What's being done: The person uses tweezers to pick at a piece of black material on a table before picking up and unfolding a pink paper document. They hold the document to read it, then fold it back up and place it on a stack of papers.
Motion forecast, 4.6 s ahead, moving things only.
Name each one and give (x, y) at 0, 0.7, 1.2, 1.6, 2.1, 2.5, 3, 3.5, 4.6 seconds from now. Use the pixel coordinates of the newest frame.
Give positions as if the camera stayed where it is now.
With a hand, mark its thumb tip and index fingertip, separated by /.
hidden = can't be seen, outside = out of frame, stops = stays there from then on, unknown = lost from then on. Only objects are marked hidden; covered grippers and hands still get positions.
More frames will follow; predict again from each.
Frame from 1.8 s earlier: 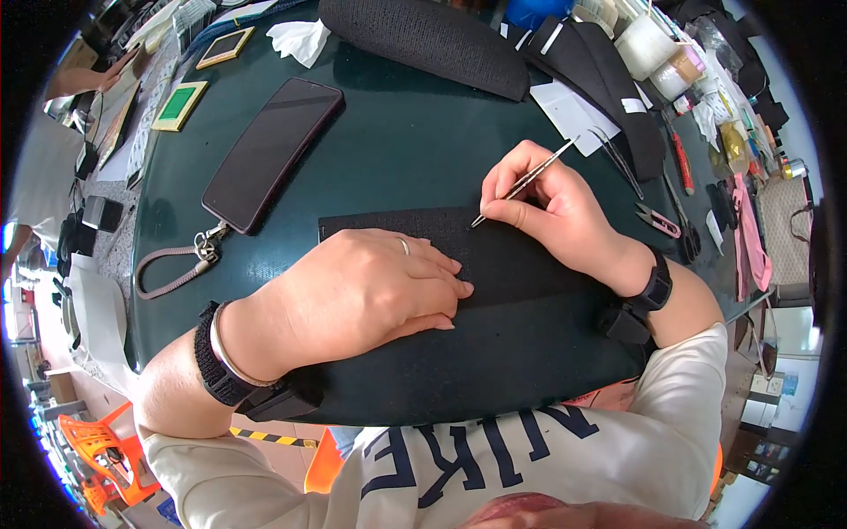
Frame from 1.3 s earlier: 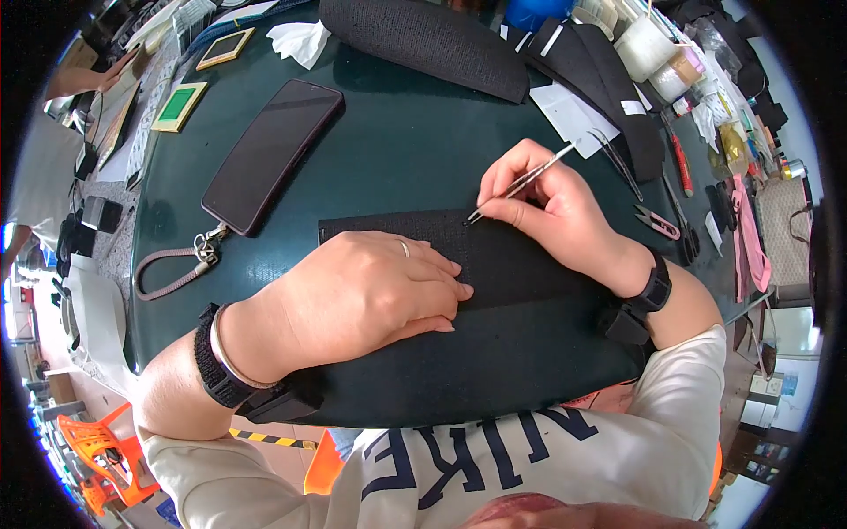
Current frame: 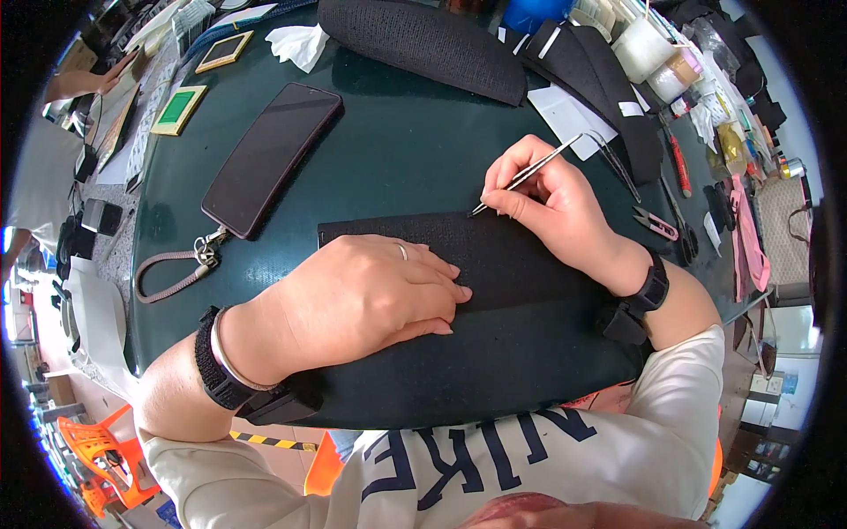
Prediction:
silver metal tweezers: (527, 173) (522, 186) (517, 180) (509, 179) (523, 178) (543, 233) (548, 234) (537, 209) (547, 214)
left hand: (443, 327)/(452, 301) (441, 332)/(440, 319) (438, 325)/(436, 311) (441, 327)/(440, 315) (446, 283)/(438, 274) (455, 249)/(448, 243) (449, 227)/(441, 239) (455, 269)/(448, 261) (460, 294)/(450, 279)
right hand: (487, 202)/(502, 188) (484, 220)/(499, 204) (482, 216)/(497, 202) (475, 210)/(489, 196) (483, 213)/(501, 199) (487, 250)/(506, 236) (507, 236)/(520, 232) (496, 226)/(501, 230) (508, 235)/(512, 233)

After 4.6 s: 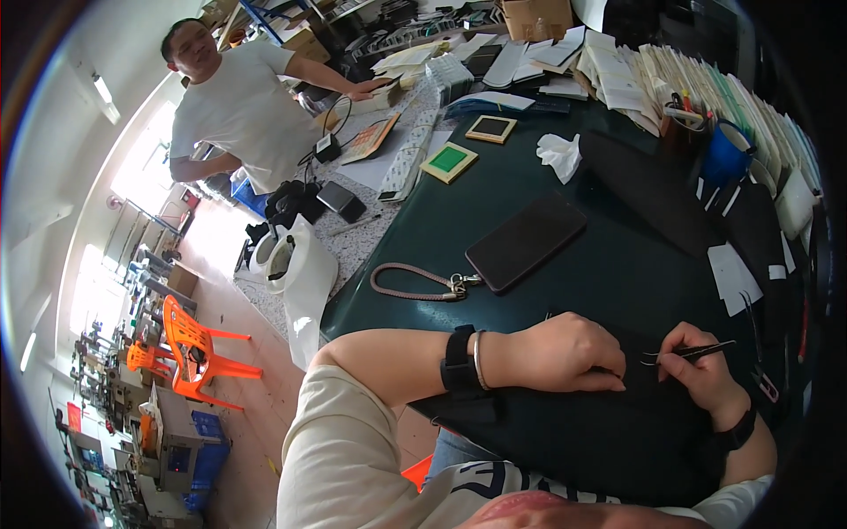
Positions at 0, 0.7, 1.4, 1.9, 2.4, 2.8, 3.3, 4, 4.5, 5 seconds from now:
left hand: (615, 389)/(613, 377) (613, 391)/(610, 380) (613, 393)/(608, 381) (612, 394)/(608, 383) (610, 397)/(606, 385) (606, 406)/(603, 393) (600, 423)/(600, 410) (598, 420)/(596, 405) unknown

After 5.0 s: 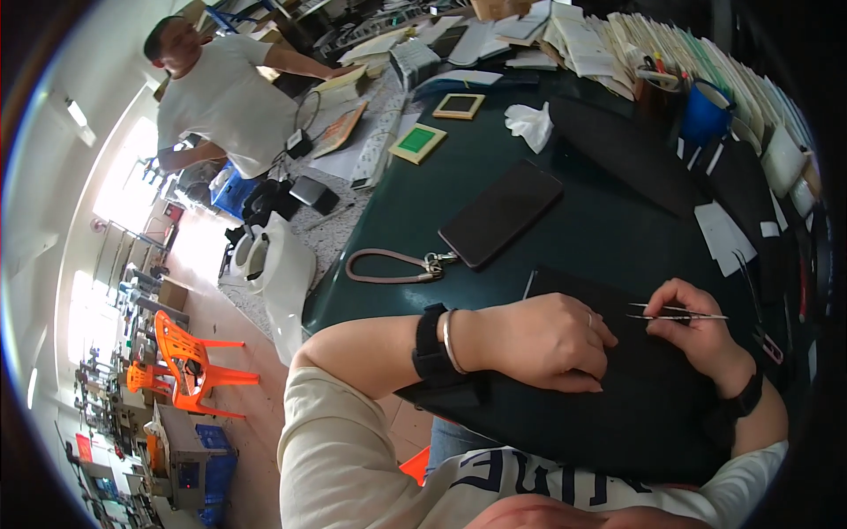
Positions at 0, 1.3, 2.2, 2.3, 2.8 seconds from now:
silver metal tweezers: (679, 313) (674, 290) stops

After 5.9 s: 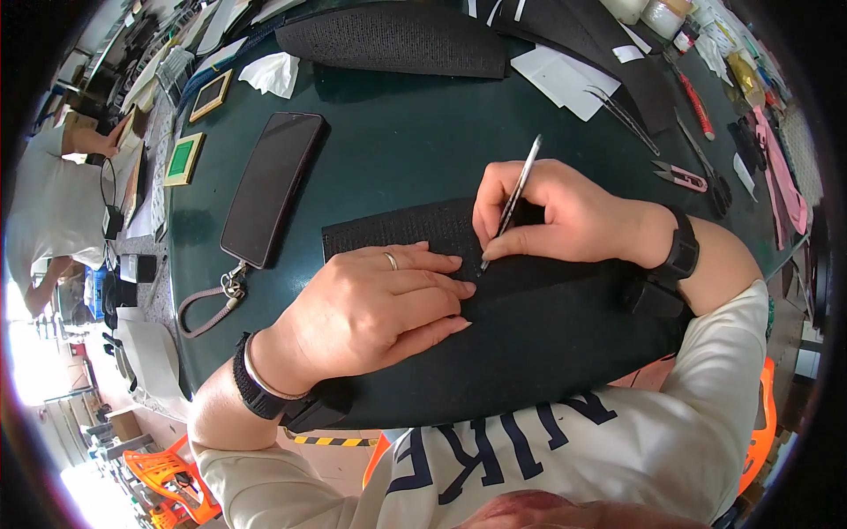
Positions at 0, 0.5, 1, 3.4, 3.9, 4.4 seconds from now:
silver metal tweezers: (513, 198) (519, 206) (518, 219) (522, 190) (522, 188) (525, 197)

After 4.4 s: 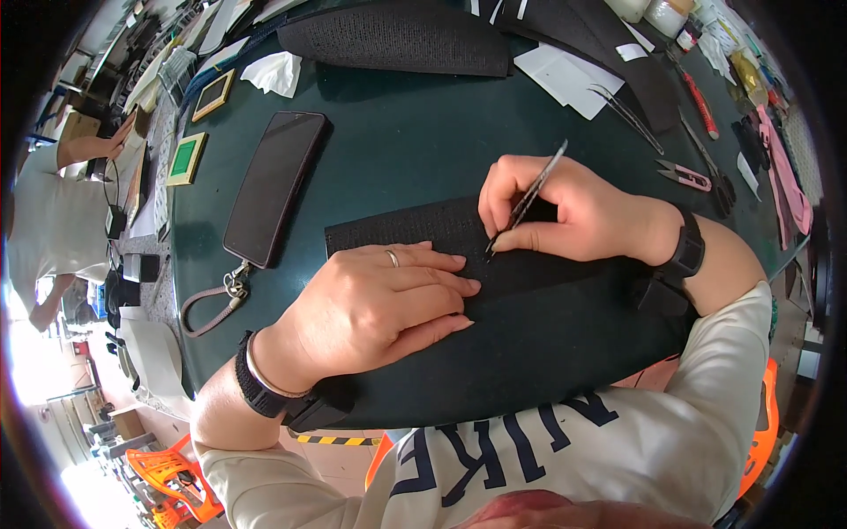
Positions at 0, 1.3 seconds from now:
silver metal tweezers: (528, 196) (523, 178)

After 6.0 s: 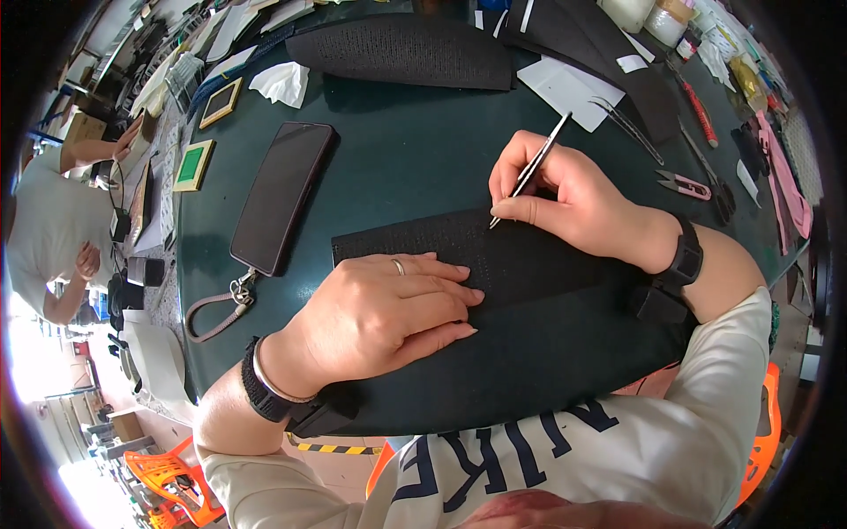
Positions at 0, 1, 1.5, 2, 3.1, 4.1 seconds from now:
silver metal tweezers: (531, 168) (528, 171) (528, 158) (528, 162) (537, 277) (506, 207)
right hand: (499, 223)/(509, 201) (497, 211)/(508, 195) (495, 204)/(507, 186) (493, 201)/(505, 188) (484, 269)/(493, 269) (715, 15)/(714, 15)

